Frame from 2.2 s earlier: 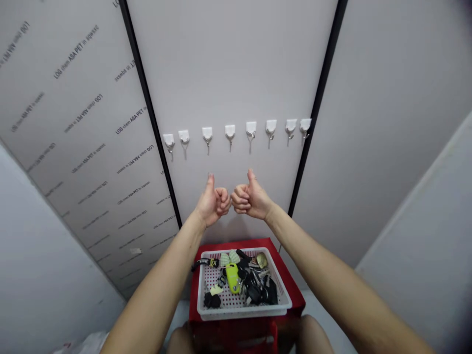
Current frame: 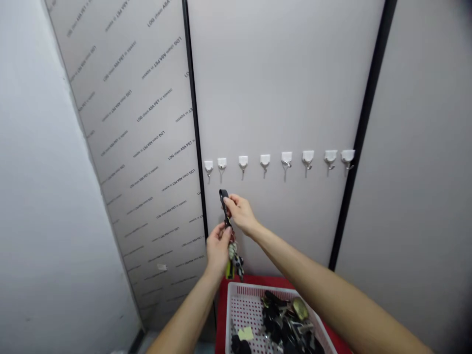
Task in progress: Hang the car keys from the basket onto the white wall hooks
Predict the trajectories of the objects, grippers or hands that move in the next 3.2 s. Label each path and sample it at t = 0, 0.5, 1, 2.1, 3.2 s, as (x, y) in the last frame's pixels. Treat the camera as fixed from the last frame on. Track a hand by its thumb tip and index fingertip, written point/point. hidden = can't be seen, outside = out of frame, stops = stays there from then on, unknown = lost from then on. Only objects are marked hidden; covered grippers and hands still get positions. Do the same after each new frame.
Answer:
key bunch with black lanyard and neon-yellow fob: (232, 251) (216, 228) (216, 229) (214, 224) (214, 224)
black car key with black-brown strap: hidden hidden hidden (274, 309) (257, 256)
left hand: (232, 228)/(230, 225) (214, 203)/(214, 205) (214, 203)/(214, 205) (266, 318)/(270, 308) (260, 261)/(261, 259)
right hand: (224, 199)/(225, 207) (212, 179)/(209, 184) (210, 177)/(204, 184) (280, 310)/(276, 301) (251, 227)/(253, 222)

